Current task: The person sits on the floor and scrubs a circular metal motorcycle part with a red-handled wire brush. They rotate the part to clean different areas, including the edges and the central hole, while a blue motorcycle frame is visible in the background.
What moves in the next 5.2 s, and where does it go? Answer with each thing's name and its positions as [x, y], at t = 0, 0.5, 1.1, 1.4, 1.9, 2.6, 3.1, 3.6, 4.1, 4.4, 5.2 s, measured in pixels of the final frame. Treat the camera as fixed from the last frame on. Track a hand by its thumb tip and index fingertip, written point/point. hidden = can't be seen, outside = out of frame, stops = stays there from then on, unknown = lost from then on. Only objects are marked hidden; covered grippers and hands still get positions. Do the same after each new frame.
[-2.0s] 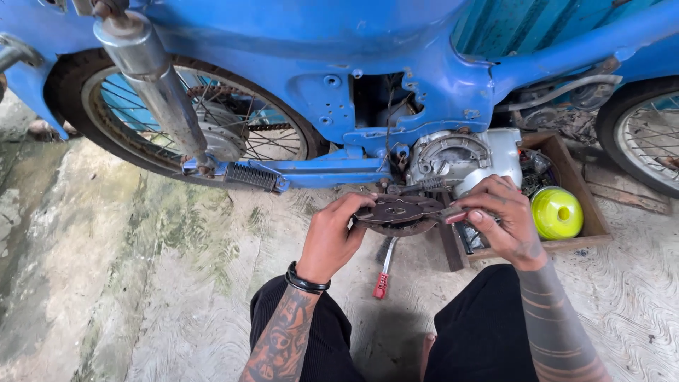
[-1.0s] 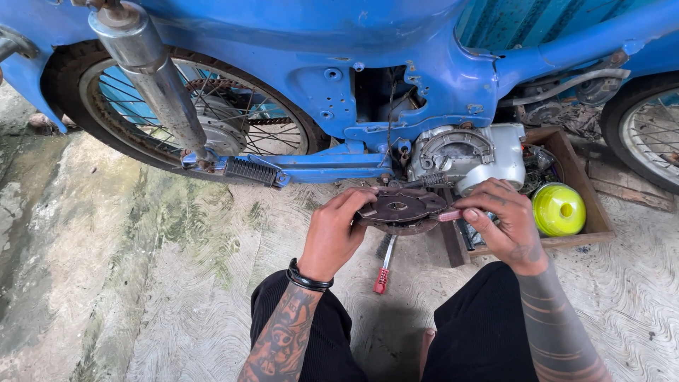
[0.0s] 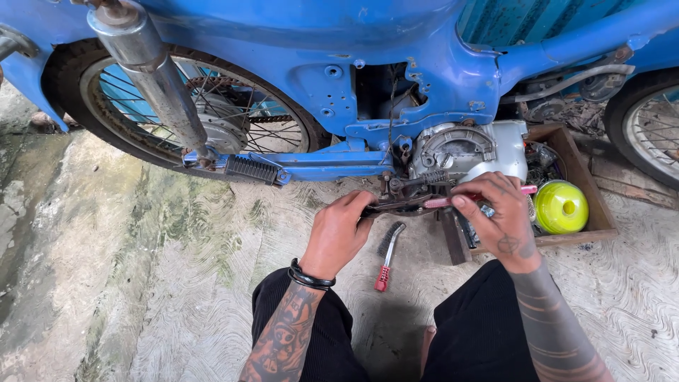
red and pink toothbrush-style brush: [475, 196] [482, 196] [477, 200] [497, 188] [483, 200] [470, 200] [471, 199] [475, 199] stops
left hand: [371, 217]/[377, 203] [369, 215]/[375, 204] [372, 217]/[377, 206] [367, 215]/[374, 204] [367, 218]/[374, 205] [371, 214]/[379, 204] [374, 211]/[383, 202] [375, 215]/[389, 199] [383, 215]/[391, 210] stops
right hand: [454, 197]/[451, 191] [461, 200]/[465, 194] [461, 200]/[458, 194] [473, 189]/[479, 184] [452, 205]/[459, 200] [446, 202]/[449, 199] [452, 202]/[453, 202] [455, 202]/[456, 202] [464, 194]/[462, 197] [459, 199]/[459, 199] [464, 196]/[462, 198]

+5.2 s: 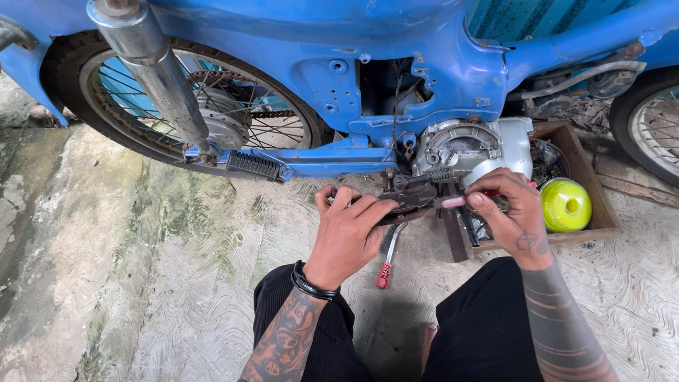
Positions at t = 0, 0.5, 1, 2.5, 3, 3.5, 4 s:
right hand: [470, 193]/[467, 195] [459, 197]/[463, 194] [460, 201]/[463, 197] [465, 192]/[472, 188] [460, 198]/[466, 192] [460, 196]/[463, 191] [461, 205]/[460, 202]

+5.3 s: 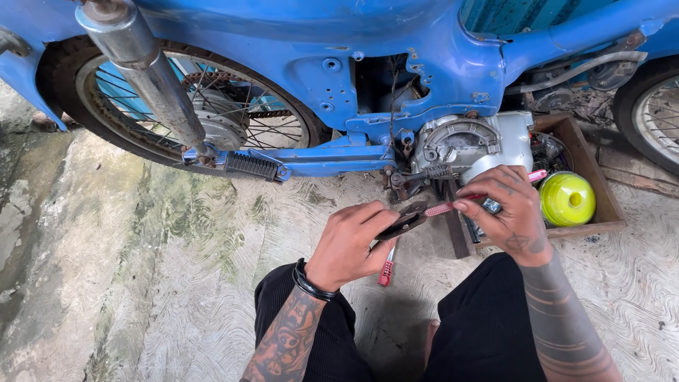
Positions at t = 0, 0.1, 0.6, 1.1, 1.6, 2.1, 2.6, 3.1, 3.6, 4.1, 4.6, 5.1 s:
right hand: [453, 199]/[459, 195] [457, 196]/[463, 193] [454, 204]/[458, 201] [452, 203]/[458, 198] [449, 207]/[454, 202] [449, 210]/[454, 205] [448, 213]/[450, 206] [450, 209]/[451, 204] [443, 213]/[446, 207] [449, 207]/[447, 205] [453, 204]/[444, 210] [457, 201]/[451, 203]

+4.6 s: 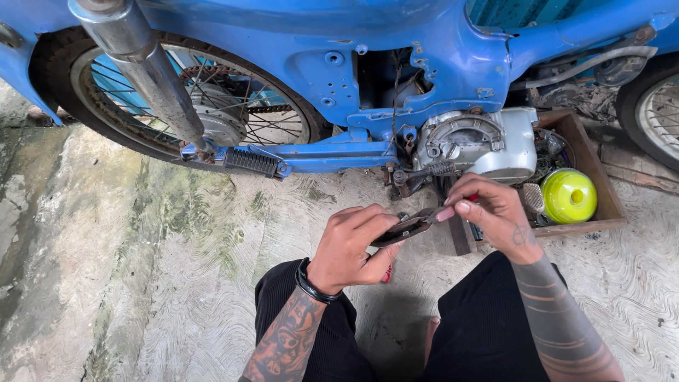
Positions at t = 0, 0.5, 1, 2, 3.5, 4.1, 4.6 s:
left hand: [397, 234]/[399, 228] [396, 235]/[397, 227] [396, 235]/[397, 227] [398, 234]/[405, 230] [395, 230]/[407, 218] stops
right hand: [454, 202]/[445, 207] [459, 199]/[452, 201] [456, 203]/[452, 207] [464, 199]/[460, 200] [459, 204]/[460, 198] [448, 210]/[452, 203] [450, 208]/[456, 201]

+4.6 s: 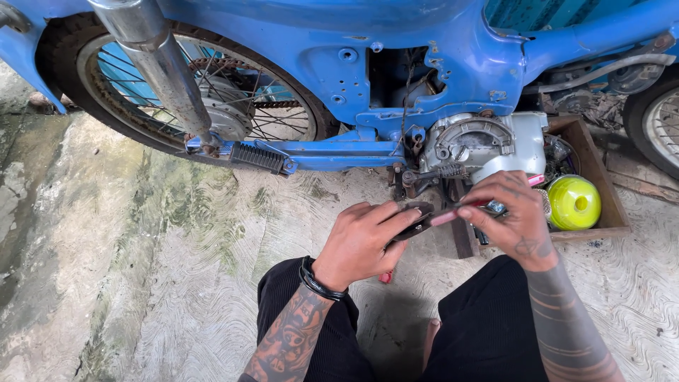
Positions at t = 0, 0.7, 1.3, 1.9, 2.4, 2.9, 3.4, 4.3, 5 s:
left hand: [402, 226]/[418, 215] [397, 224]/[418, 219] [399, 227]/[419, 215] [406, 226]/[423, 200] [406, 230]/[426, 196] [406, 230]/[423, 194] [407, 230]/[426, 190] stops
right hand: [458, 209]/[463, 203] [455, 214]/[459, 209] [453, 215]/[461, 202] [465, 202]/[471, 191] [453, 213]/[459, 198] [460, 206]/[465, 194] [453, 211]/[458, 198] [455, 209]/[456, 201] [447, 215]/[450, 207]

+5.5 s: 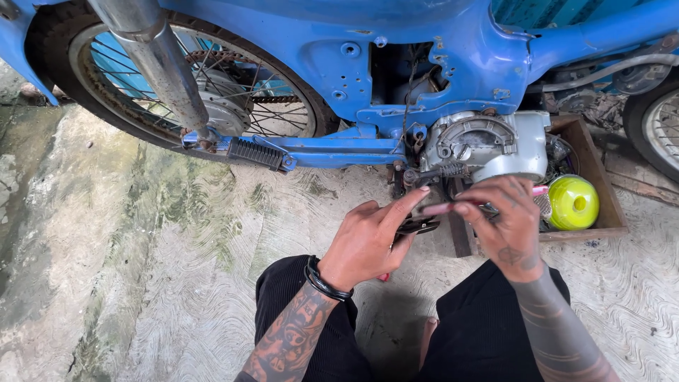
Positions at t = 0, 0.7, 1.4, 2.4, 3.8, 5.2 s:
dark circular metal motorcycle part: [413, 226] [412, 225] [410, 221] [415, 218] [421, 213] [427, 226]
red and pink toothbrush-style brush: [478, 203] [477, 203] [484, 199] [494, 193] [497, 199] [472, 212]
left hand: [406, 227]/[424, 185] [406, 227]/[424, 186] [400, 223]/[420, 183] [403, 215]/[427, 193] [405, 228]/[427, 215] [405, 222]/[440, 201]
right hand: [457, 202]/[457, 194] [455, 203]/[455, 200] [462, 199]/[464, 196] [471, 196]/[473, 192] [488, 201]/[488, 195] [458, 214]/[458, 210]

